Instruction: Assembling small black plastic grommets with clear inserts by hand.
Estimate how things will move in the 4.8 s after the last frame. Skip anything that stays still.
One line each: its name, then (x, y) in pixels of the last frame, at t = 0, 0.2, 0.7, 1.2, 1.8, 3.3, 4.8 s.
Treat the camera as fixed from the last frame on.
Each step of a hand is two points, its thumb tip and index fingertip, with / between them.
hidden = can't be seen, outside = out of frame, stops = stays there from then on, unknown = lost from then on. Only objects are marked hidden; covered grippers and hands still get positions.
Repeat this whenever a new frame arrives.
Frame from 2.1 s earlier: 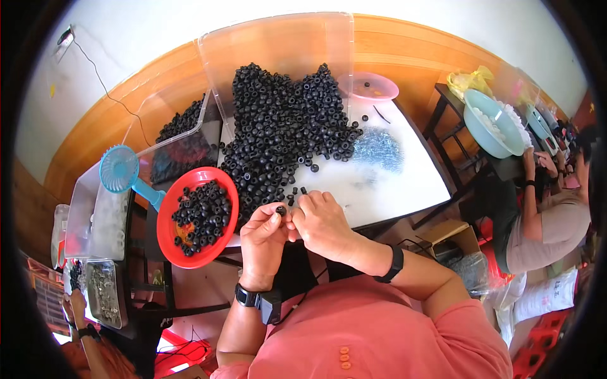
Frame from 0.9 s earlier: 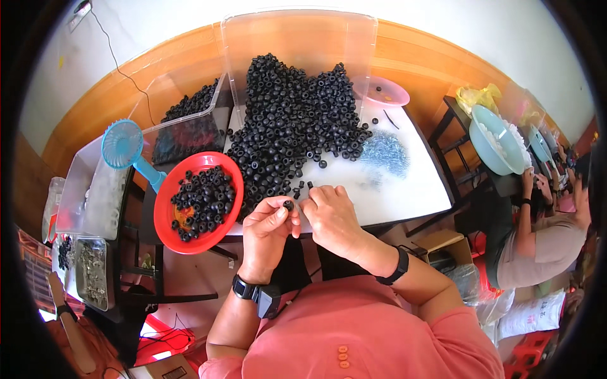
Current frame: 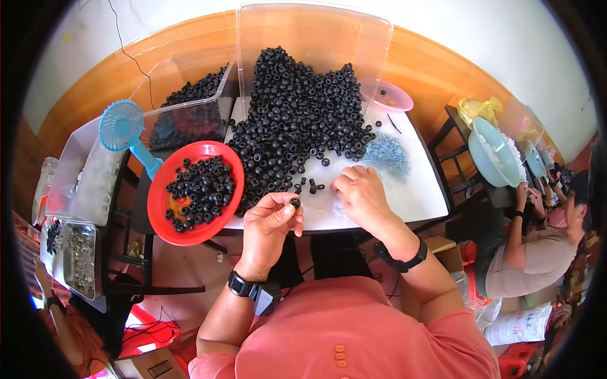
black plastic grommet: (295, 203) (298, 203) (299, 204) (302, 204) (315, 203) stops
left hand: (289, 205)/(295, 198) (291, 205)/(296, 199) (295, 205)/(299, 200) (298, 206)/(303, 198) (312, 207)/(315, 198) (309, 204)/(313, 199) (310, 210)/(312, 204)
right hand: (340, 193)/(338, 190) (346, 188)/(347, 185) (342, 185)/(344, 184) (340, 192)/(342, 187) (337, 193)/(334, 188) (317, 197)/(319, 192) (320, 209)/(326, 205)

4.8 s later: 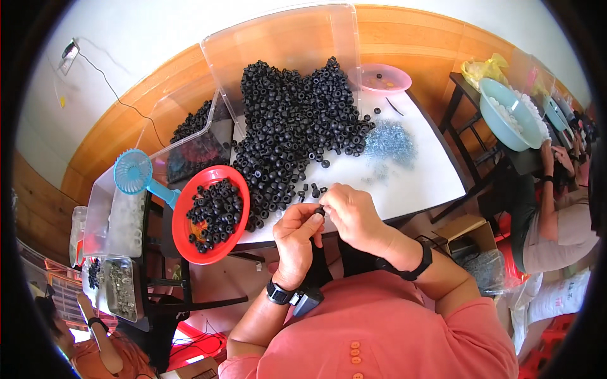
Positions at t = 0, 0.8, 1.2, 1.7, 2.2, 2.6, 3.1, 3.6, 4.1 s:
black plastic grommet: (321, 211) (322, 216) (327, 217) (330, 225) hidden hidden hidden hidden hidden
left hand: (317, 214)/(318, 208) (318, 217)/(322, 213) (321, 216)/(323, 213) (328, 223)/(331, 225) (224, 218)/(216, 206) (349, 194)/(357, 181) (353, 190)/(352, 188) (344, 203)/(347, 204) (328, 167)/(324, 140)
right hand: (326, 211)/(330, 207) (329, 218)/(332, 213) (324, 223)/(330, 215) (322, 226)/(334, 221) (370, 192)/(377, 189) (381, 182)/(388, 183) (377, 187)/(380, 183) (354, 206)/(354, 201) (357, 199)/(360, 195)

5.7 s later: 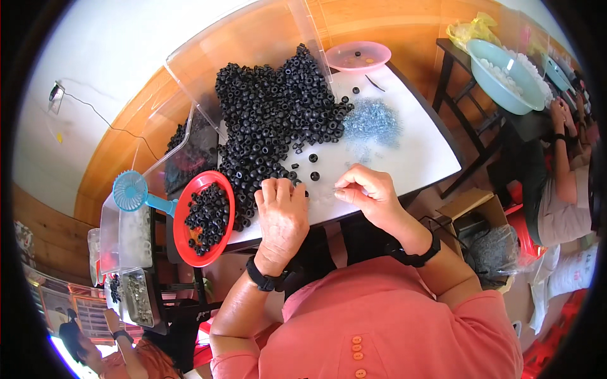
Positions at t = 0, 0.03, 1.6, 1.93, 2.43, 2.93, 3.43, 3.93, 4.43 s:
black plastic grommet: hidden hidden (283, 242) (279, 250) (277, 251) (298, 208) (295, 207) (292, 202) (309, 201)
left hand: (302, 200)/(302, 188) (302, 201)/(302, 189) (279, 247)/(283, 236) (276, 254)/(278, 244) (271, 253)/(278, 244) (287, 212)/(294, 204) (289, 211)/(293, 202) (287, 205)/(294, 194) (302, 204)/(307, 192)
right hand: (338, 192)/(342, 188) (338, 192)/(342, 188) (288, 200)/(290, 200) (287, 202)/(286, 200) (327, 200)/(328, 199) (327, 198)/(325, 194) (328, 199)/(326, 196) (329, 198)/(326, 197) (332, 196)/(328, 191)

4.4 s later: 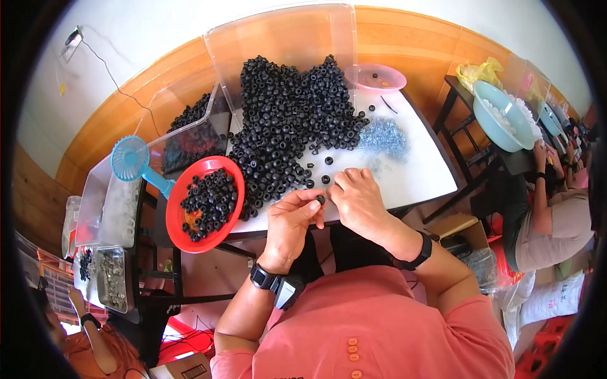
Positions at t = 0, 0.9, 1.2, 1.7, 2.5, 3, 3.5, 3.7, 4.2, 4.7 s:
left hand: (314, 202)/(320, 192) (318, 207)/(321, 198) (317, 206)/(320, 198) (320, 209)/(321, 201) (325, 212)/(325, 205) (323, 211)/(324, 204) (320, 209)/(324, 202) (321, 208)/(326, 204) (322, 205)/(329, 208) (317, 210)/(321, 207)
right hand: (339, 200)/(336, 195) (325, 199)/(328, 196) (324, 198)/(325, 194) (332, 201)/(331, 197) (335, 208)/(339, 203) (330, 206)/(337, 204) (325, 216)/(332, 206) (327, 211)/(335, 204) (330, 208)/(338, 203) (324, 212)/(327, 207)

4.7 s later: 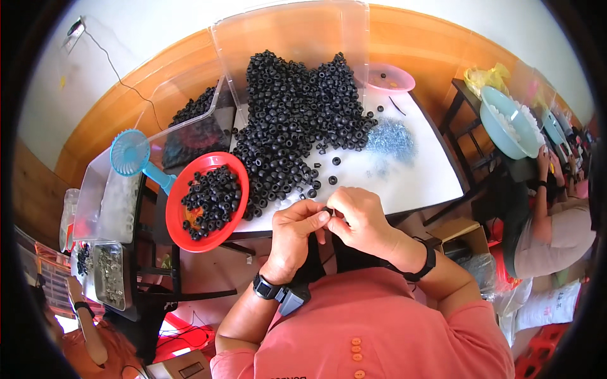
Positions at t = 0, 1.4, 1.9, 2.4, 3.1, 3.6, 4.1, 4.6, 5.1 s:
black plastic grommet: (327, 211) (307, 203) (308, 203) (310, 204) (312, 206) (311, 206) (309, 207) (308, 207) (292, 209)
left hand: (323, 211)/(327, 208) (303, 205)/(305, 198) (304, 205)/(306, 198) (306, 207)/(307, 200) (308, 207)/(309, 201) (308, 207)/(309, 203) (309, 209)/(310, 204) (304, 208)/(305, 203) (286, 210)/(293, 205)
right hand: (330, 214)/(334, 209) (325, 174)/(320, 169) (327, 175)/(322, 171) (327, 179)/(325, 178) (313, 208)/(316, 196) (321, 211)/(315, 206) (315, 214)/(309, 205) (324, 196)/(318, 191) (351, 177)/(350, 175)

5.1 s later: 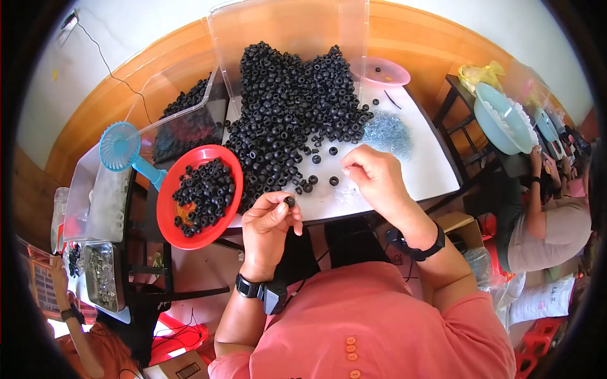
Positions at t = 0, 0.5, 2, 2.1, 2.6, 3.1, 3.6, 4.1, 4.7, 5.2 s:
black plastic grommet: (289, 202) (288, 203) (290, 204) (291, 203) (308, 182) (312, 184) (312, 185) (313, 185) (314, 188) (315, 192)
left hand: (283, 203)/(290, 198) (281, 204)/(288, 199) (284, 206)/(291, 200) (283, 205)/(290, 199) (303, 185)/(308, 178) (307, 185)/(310, 180) (307, 185)/(311, 180) (306, 186)/(310, 182) (311, 191)/(311, 186) (312, 193)/(313, 188)
right hand: (348, 169)/(348, 168) (319, 180)/(315, 174) (306, 190)/(307, 188) (306, 190)/(308, 189) (328, 171)/(331, 165) (317, 176)/(321, 170) (315, 179)/(319, 175) (320, 181)/(321, 178) (321, 184)/(324, 183) (323, 186)/(331, 187)

